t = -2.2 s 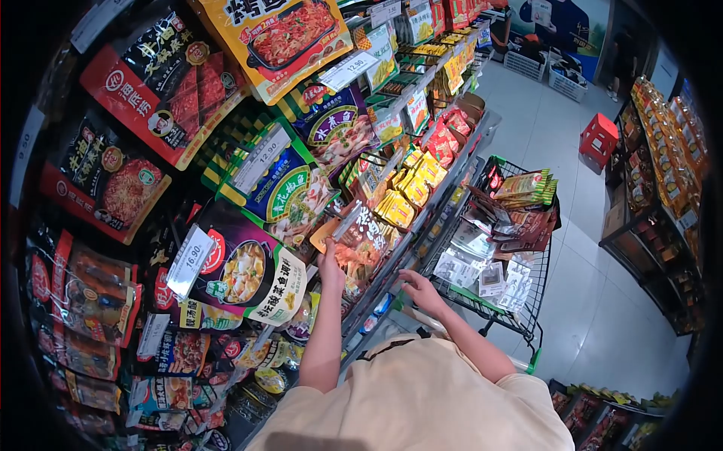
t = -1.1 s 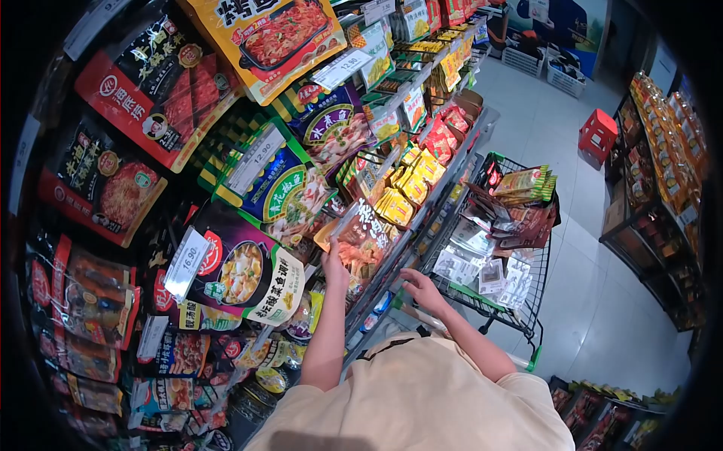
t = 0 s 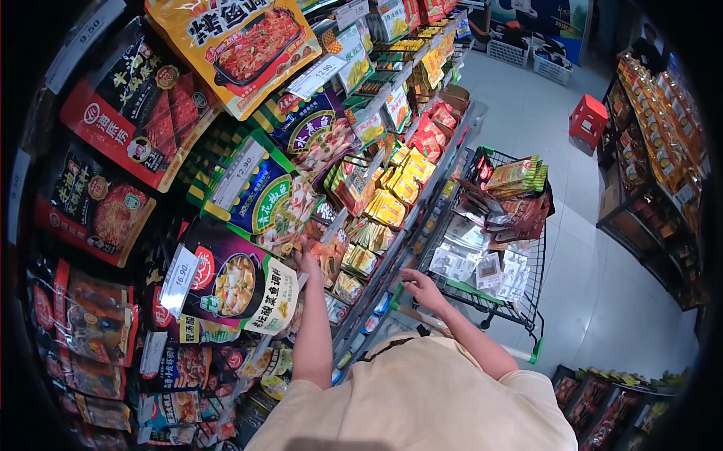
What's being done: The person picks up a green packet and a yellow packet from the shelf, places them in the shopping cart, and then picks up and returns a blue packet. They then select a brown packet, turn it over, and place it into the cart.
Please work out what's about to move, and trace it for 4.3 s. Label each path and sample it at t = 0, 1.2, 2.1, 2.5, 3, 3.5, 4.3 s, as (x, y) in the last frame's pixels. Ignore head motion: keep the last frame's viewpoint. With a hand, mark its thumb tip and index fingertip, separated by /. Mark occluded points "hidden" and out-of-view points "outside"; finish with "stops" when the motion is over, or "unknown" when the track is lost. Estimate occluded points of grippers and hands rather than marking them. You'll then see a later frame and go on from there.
brown steamed-meat powder packet: (479, 195) (479, 195) (479, 195) (479, 195) (476, 200) (482, 188) (450, 224)
left hand: (301, 236)/(311, 242) (310, 244)/(309, 243) (415, 282)/(410, 270) (417, 270)/(412, 266) (420, 267)/(415, 266) (419, 268)/(414, 267) (459, 285)/(452, 248)
right hand: (405, 284)/(402, 270) (452, 286)/(453, 272) (482, 297)/(484, 288) (483, 286)/(484, 281) (491, 205)/(493, 192) (503, 191)/(504, 193) (462, 237)/(462, 243)

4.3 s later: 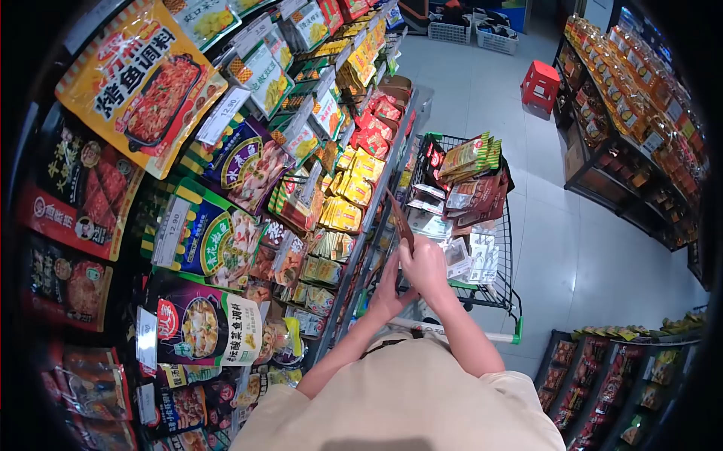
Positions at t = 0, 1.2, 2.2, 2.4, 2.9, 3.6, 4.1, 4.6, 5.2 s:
brown steamed-meat powder packet: (401, 223) (346, 260) (341, 273) (343, 276) (348, 282) stops
left hand: (417, 287)/(401, 252) (311, 274)/(320, 264) (294, 272)/(305, 262) (299, 276)/(308, 266) (308, 284)/(318, 276) unknown
right hand: (407, 241)/(410, 246) (386, 263)/(390, 277) (381, 275)/(384, 288) (380, 275)/(379, 286) (383, 282)/(386, 287) (385, 283)/(390, 291) stops

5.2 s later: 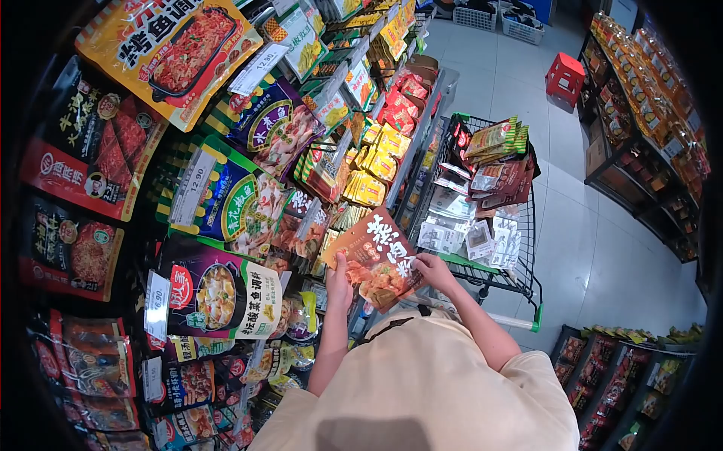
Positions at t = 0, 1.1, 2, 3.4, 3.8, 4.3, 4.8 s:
brown steamed-meat powder packet: (374, 258) (335, 262) (330, 240) (306, 227) stops
left hand: (339, 255)/(346, 248) (316, 266)/(324, 265) (300, 242)/(311, 241) (281, 233)/(292, 232) (287, 239)/(294, 239) (369, 261)/(368, 258) (394, 262)/(390, 259)
right hand: (415, 260)/(414, 262) (410, 268)/(407, 264) (412, 269)/(410, 262) (419, 267)/(416, 263) (435, 265)/(432, 259) (458, 256)/(455, 255) (507, 195)/(506, 202)

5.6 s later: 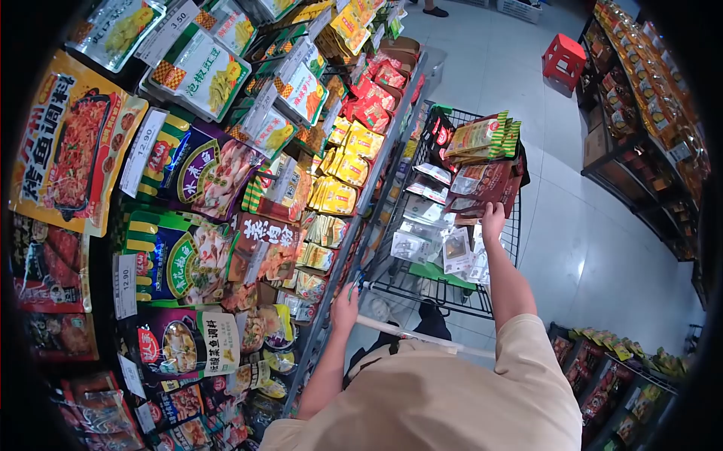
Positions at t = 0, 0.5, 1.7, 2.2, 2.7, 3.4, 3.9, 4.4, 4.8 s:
brown steamed-meat powder packet: (486, 189) (453, 235) (292, 303) (278, 289) (282, 275) (277, 277) (281, 271) stops
left hand: (357, 289)/(352, 284) (360, 290)/(352, 278) (279, 319)/(284, 313) (273, 305)/(281, 300) (275, 292)/(283, 288) (275, 291)/(287, 287) (287, 282)/(295, 277) (284, 287)/(293, 281) (289, 283)/(297, 277)
right hand: (490, 202)/(491, 206) (444, 234)/(444, 240) (313, 312)/(311, 288) (303, 320)/(296, 298) (287, 298)/(265, 274) (281, 283)/(255, 267) stops

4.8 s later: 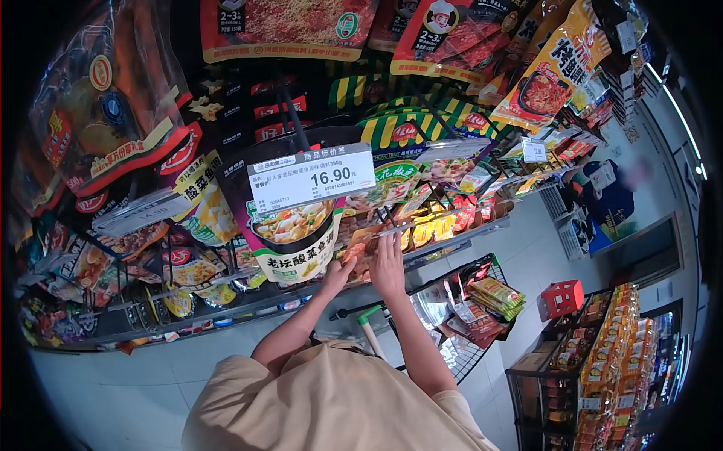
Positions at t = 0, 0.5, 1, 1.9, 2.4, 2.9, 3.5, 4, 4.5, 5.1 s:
brown steamed-meat powder packet: (367, 247) (368, 245) (369, 245) (369, 247) (370, 245) (370, 245) (366, 245) (365, 236) (371, 228) (370, 226)
left hand: (353, 259)/(353, 259) (355, 257)/(355, 257) (355, 255)/(355, 262) (356, 260)/(355, 263) (356, 259)/(355, 261) (356, 258)/(355, 268) (354, 256)/(354, 260) (350, 240)/(344, 244) (345, 239)/(339, 250) (378, 300)/(376, 289)
right hand: (378, 257)/(386, 232) (381, 255)/(387, 230) (381, 256)/(388, 231) (377, 259)/(387, 232) (381, 256)/(388, 228) (377, 259)/(387, 232) (373, 256)/(380, 227) (372, 278)/(374, 250) (393, 324)/(395, 314) (404, 343)/(406, 338)

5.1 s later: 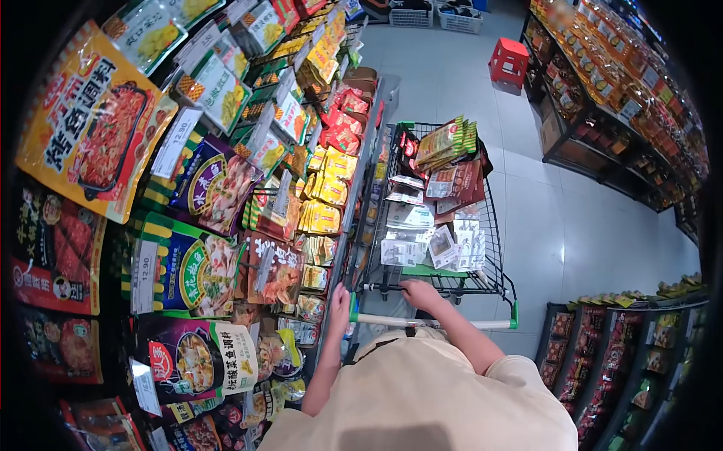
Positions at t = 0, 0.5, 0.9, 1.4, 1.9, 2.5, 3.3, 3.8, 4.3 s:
brown steamed-meat powder packet: (456, 182) (456, 182) (456, 182) (455, 179) (449, 217) (412, 257) (310, 304) (306, 306) (319, 302)
left hand: (345, 292)/(340, 283) (364, 285)/(362, 282) (358, 290)/(357, 288) (357, 291)/(355, 288) (358, 287)/(354, 283) (392, 292)/(381, 268) (306, 325)/(310, 316) (297, 330)/(301, 319) (300, 327)/(312, 319)
right hand: (403, 293)/(401, 285) (415, 263)/(417, 256) (457, 202)/(461, 203) (462, 191)/(462, 194) (453, 219)/(454, 227) (410, 281)/(412, 282) (344, 316)/(340, 297) (351, 308)/(354, 310) (358, 310)/(357, 305)

